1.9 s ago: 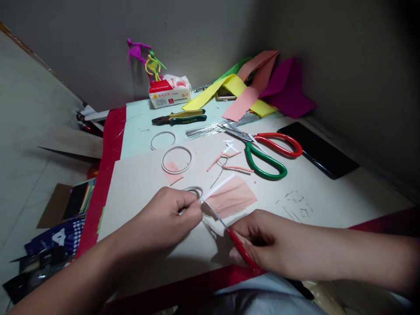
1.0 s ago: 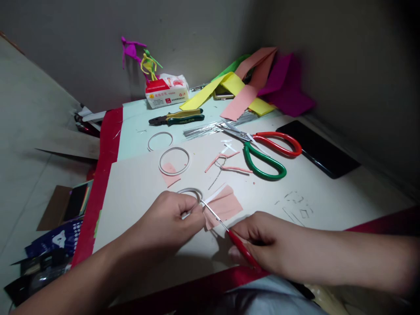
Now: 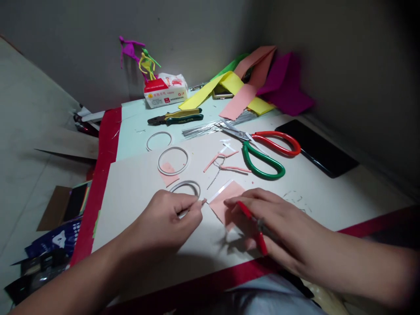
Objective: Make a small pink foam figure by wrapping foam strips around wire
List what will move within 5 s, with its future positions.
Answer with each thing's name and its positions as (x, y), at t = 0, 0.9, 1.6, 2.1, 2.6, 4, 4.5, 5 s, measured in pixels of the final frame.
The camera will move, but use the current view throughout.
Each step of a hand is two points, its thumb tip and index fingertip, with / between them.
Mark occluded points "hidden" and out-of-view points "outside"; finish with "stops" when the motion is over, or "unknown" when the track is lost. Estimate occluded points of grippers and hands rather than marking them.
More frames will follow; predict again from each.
small red-handled scissors: (257, 227) (261, 239) (252, 219) (240, 221) hidden (239, 222) stops
thin white tape roll: (184, 194) (189, 211) (189, 219) (188, 219) (188, 210) (184, 203) (182, 202) (182, 198)
left hand: (199, 204)/(183, 221) (209, 230)/(201, 244) (209, 240)/(200, 253) (207, 242)/(198, 253) (210, 234)/(204, 250) (205, 216)/(193, 237) (192, 216)/(197, 225) (193, 208)/(191, 222)
right hand: (254, 235)/(235, 224) (262, 244)/(240, 231) (257, 219)/(247, 211) (255, 219)/(253, 223) (217, 223)/(218, 225) (253, 198)/(250, 202) (241, 188)/(239, 193) (239, 185)/(238, 191)

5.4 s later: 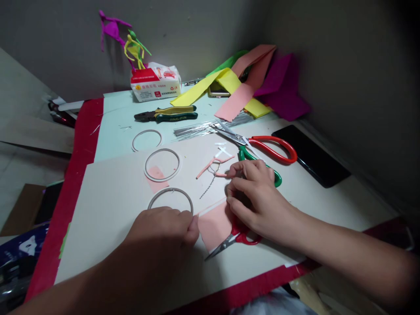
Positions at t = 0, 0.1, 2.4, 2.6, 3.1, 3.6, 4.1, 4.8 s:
small red-handled scissors: (235, 237) (235, 237) (235, 237) (235, 237) (234, 236) (233, 235) (232, 235) (224, 261)
thin white tape roll: (170, 208) (171, 209) hidden (170, 207) (165, 209) (160, 213) (159, 213) (162, 220)
right hand: (234, 195)/(233, 202) (235, 196)/(233, 202) (226, 259)/(212, 228) (227, 272)/(208, 232) (221, 308)/(203, 241) (219, 305)/(202, 239) (258, 233)/(242, 227) (224, 299)/outside

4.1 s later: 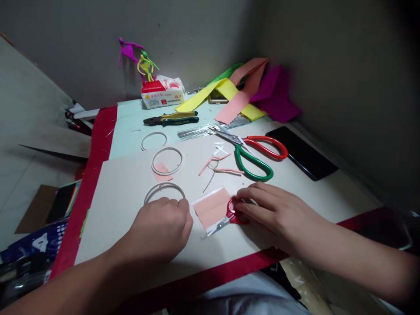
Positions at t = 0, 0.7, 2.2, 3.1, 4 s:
small red-handled scissors: (227, 219) (218, 236) (208, 234) (207, 231) (210, 220)
pink foam rectangle: (213, 208) (211, 201) (201, 201) (203, 200) (206, 204)
left hand: (184, 211)/(178, 221) (183, 210)/(173, 226) (175, 207)/(160, 222) (177, 201)/(160, 217) (176, 202)/(166, 212)
right hand: (248, 214)/(235, 211) (217, 258)/(246, 275) (225, 264)/(231, 274) (208, 250)/(232, 271) (228, 250)/(228, 257)

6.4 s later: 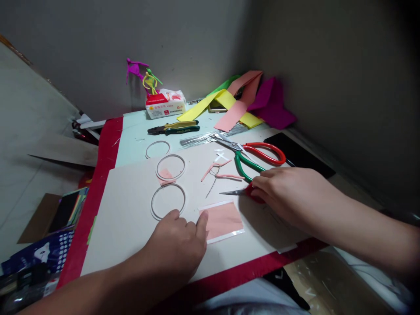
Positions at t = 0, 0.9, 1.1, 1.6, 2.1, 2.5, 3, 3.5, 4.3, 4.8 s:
small red-handled scissors: (248, 191) (253, 185) stops
pink foam rectangle: (222, 221) (212, 217) (214, 226) (209, 229) (215, 237) (223, 243) (225, 248) (226, 248) (204, 217) (191, 190)
white tape backing strip: (217, 205) (206, 206) (204, 212) (201, 210) (202, 218) (206, 222) (207, 224) (211, 210) (217, 187) (234, 152)
left hand: (200, 231)/(207, 214) (195, 212)/(197, 204) (201, 214)/(206, 230) (201, 212)/(183, 230) (209, 225)/(211, 246) (216, 223)/(211, 248) (219, 226)/(223, 247) (222, 226)/(220, 247) (195, 200)/(198, 220) (170, 187)/(184, 188)
right hand: (256, 190)/(264, 199) (218, 205)/(221, 209) (212, 214)/(219, 218) (213, 208)/(211, 208) (213, 214)/(208, 220) (220, 221)/(216, 227) (216, 221)/(216, 226) (215, 221)/(219, 226) (230, 178)/(230, 182) (248, 138)/(250, 141)

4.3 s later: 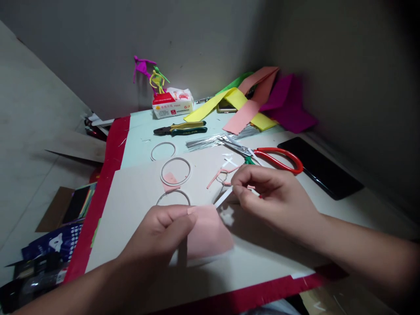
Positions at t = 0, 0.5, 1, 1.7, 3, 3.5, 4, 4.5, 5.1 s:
pink foam rectangle: (209, 234) (195, 204) (190, 198) (210, 222) (229, 210) (250, 208) (228, 203) stops
wire figure with pink-wrapped limbs: (222, 179) (222, 179) (221, 179) (215, 176) (209, 229) (204, 212) stops
white tape backing strip: (224, 197) (244, 160) (207, 291) stops
left hand: (200, 215)/(203, 237) (173, 201)/(188, 202) (174, 198)/(193, 205) (176, 223)/(199, 213) (211, 203)/(217, 196) (205, 196)/(207, 198) (201, 194)/(202, 216) (206, 197)/(203, 222) (206, 201)/(201, 228)
right hand: (239, 192)/(241, 198) (263, 147)/(266, 152) (241, 191)/(227, 196) (227, 181)/(228, 186) (241, 185)/(240, 190) (241, 183)/(241, 180) (233, 186)/(232, 184) (236, 182)/(229, 193) (236, 183)/(234, 197)

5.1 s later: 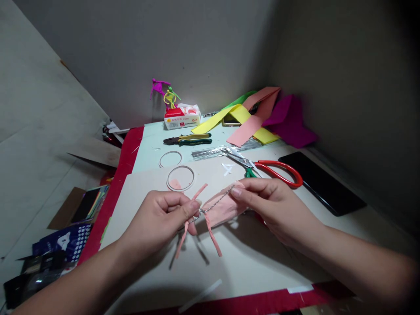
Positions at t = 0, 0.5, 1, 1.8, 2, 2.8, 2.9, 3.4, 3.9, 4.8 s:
pink foam rectangle: (224, 207) (226, 210) (225, 209) (226, 210) (226, 210) (226, 208) (225, 207) (226, 212) (230, 214) (235, 227)
wire figure with pink-wrapped limbs: (201, 213) (200, 214) (199, 213) (200, 214) (201, 215) (201, 214) (201, 214) (202, 218) (205, 221) (208, 229)
left hand: (205, 205)/(199, 228) (203, 203)/(196, 225) (199, 202)/(194, 225) (200, 202)/(195, 226) (202, 204)/(196, 226) (202, 202)/(196, 225) (202, 202)/(195, 225) (204, 208)/(197, 230) (208, 212)/(200, 233) (213, 219)/(201, 247)
right hand: (231, 190)/(230, 202) (232, 190)/(232, 205) (232, 189)/(232, 205) (232, 188)/(224, 196) (231, 187)/(224, 198) (235, 190)/(231, 202) (236, 193)/(231, 201) (226, 205)/(215, 208) (225, 216)/(213, 214) (224, 232)/(215, 231)

